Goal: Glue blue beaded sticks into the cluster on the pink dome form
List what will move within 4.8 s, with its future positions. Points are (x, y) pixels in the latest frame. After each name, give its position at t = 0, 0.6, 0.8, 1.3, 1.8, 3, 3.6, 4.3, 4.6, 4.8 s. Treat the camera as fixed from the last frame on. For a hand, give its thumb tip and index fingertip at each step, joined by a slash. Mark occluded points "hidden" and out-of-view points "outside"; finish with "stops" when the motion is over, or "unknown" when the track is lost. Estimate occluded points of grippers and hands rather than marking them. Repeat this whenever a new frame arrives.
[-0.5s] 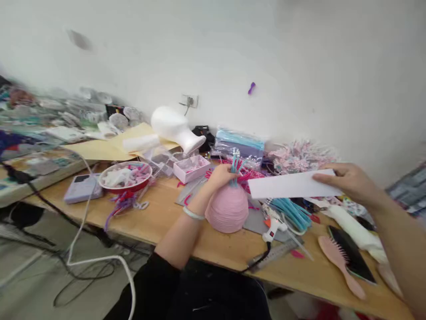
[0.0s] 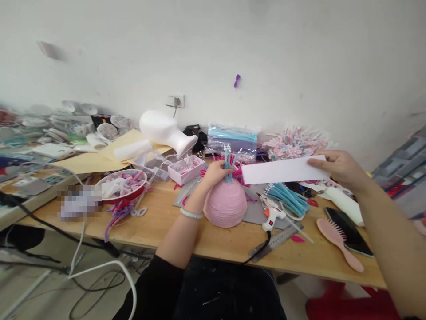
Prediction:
white paper strip: (285, 171) (291, 172) (293, 179) (288, 178) (298, 157) (288, 180) (288, 180) (288, 180) (288, 180) hidden
left hand: (233, 170)/(232, 170) (233, 171)/(232, 169) (232, 171)/(232, 169) (233, 171)/(231, 170) (236, 169)/(233, 168) (233, 168)/(231, 170) (235, 167)/(231, 168) (220, 177)/(223, 180) (223, 185)/(227, 180) (224, 185)/(227, 182)
right hand: (310, 160)/(312, 165) (314, 161)/(314, 166) (315, 165)/(315, 171) (311, 166)/(311, 172) (317, 162)/(319, 168) (235, 190)/(230, 185) (235, 191)/(231, 185) (239, 193)/(230, 185) (237, 191)/(230, 185) (235, 189)/(230, 184)

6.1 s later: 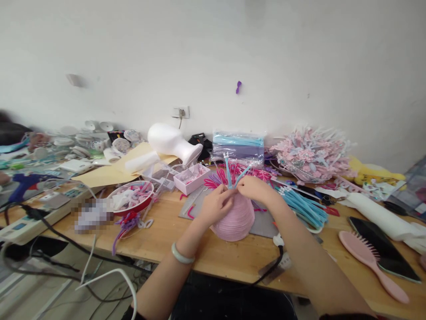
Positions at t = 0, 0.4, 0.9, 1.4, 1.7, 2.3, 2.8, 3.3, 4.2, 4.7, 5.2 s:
right hand: (242, 188)/(239, 195) (241, 187)/(236, 192) (240, 185)/(235, 189) (257, 176)/(254, 183) (256, 162)/(251, 168) (237, 161)/(235, 162) (240, 160)/(239, 150) (244, 189)/(240, 192) (233, 181)/(235, 189) (235, 175)/(237, 182) (235, 170)/(237, 170)

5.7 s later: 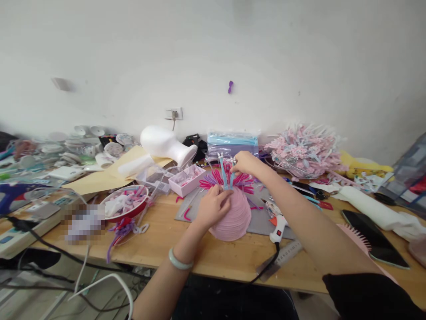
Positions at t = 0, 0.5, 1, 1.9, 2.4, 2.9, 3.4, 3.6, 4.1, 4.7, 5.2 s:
white hot glue gun: (279, 221) (279, 221) (279, 221) (275, 223) (279, 218) (282, 202) (277, 199) (272, 201) (268, 205) stops
right hand: (232, 173)/(234, 172) (231, 168)/(232, 168) (233, 170)/(229, 169) (263, 199)/(270, 214) (272, 222)/(286, 240) (275, 208)/(280, 216) (261, 204)/(271, 218) (259, 202)/(269, 218) (255, 206)/(261, 224) (254, 210)/(262, 226) (254, 209)/(262, 226)

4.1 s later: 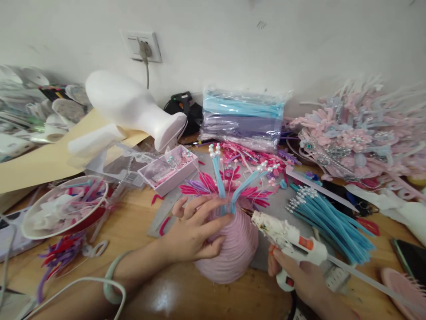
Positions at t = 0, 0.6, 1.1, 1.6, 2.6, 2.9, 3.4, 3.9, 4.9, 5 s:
white hot glue gun: (290, 240) (286, 239) (286, 239) (286, 240) (285, 239) (284, 238) (282, 237) (280, 237) (295, 236) (294, 237)
right hand: (271, 248)/(275, 275) (267, 247)/(277, 276) (267, 247)/(277, 278) (268, 249)/(277, 279) (264, 248)/(277, 277) (265, 249)/(276, 276) (263, 249)/(275, 275) (261, 249)/(273, 276) (275, 246)/(284, 276) (274, 246)/(285, 276)

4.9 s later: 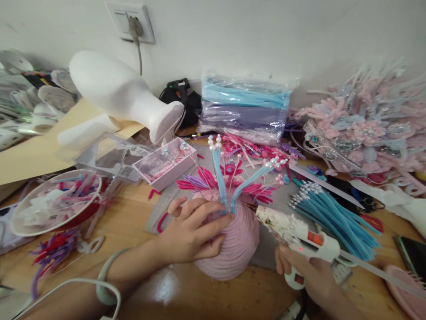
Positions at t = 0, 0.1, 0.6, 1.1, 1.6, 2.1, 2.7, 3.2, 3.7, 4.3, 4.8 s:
white hot glue gun: (300, 236) (299, 237) (295, 237) (319, 225) (309, 218) (298, 219) (299, 229) stops
blue beaded stick bunch: (248, 181) (248, 181) (248, 181) (248, 181) (248, 181) (248, 181) (248, 181) (247, 183) (243, 189) (237, 192) (238, 189)
left hand: (221, 231)/(230, 220) (220, 232)/(231, 221) (220, 231)/(230, 220) (221, 238)/(231, 219) stops
right hand: (278, 245)/(286, 275) (277, 245)/(287, 275) (275, 248)/(287, 279) (300, 228)/(299, 246) (293, 219)/(289, 220) (284, 216)/(283, 215) (301, 198)/(294, 201) (268, 163)/(259, 162) (271, 180)/(268, 186) (248, 196)/(244, 182) (238, 196)/(233, 195)

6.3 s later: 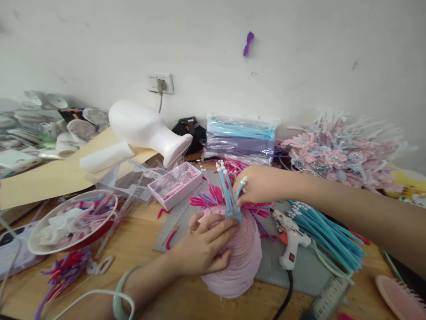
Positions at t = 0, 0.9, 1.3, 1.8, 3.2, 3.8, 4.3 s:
blue beaded stick bunch: (238, 196) (242, 196) (245, 198) (248, 194) stops
blue beaded stick bunch: hidden hidden hidden hidden (341, 196) (278, 211) (289, 240)
right hand: (239, 202)/(238, 205) (242, 184)/(253, 187) (245, 186)/(258, 187) (275, 166)/(269, 165) (330, 216)/(325, 216) (260, 222)/(255, 222) (253, 237)/(250, 242)

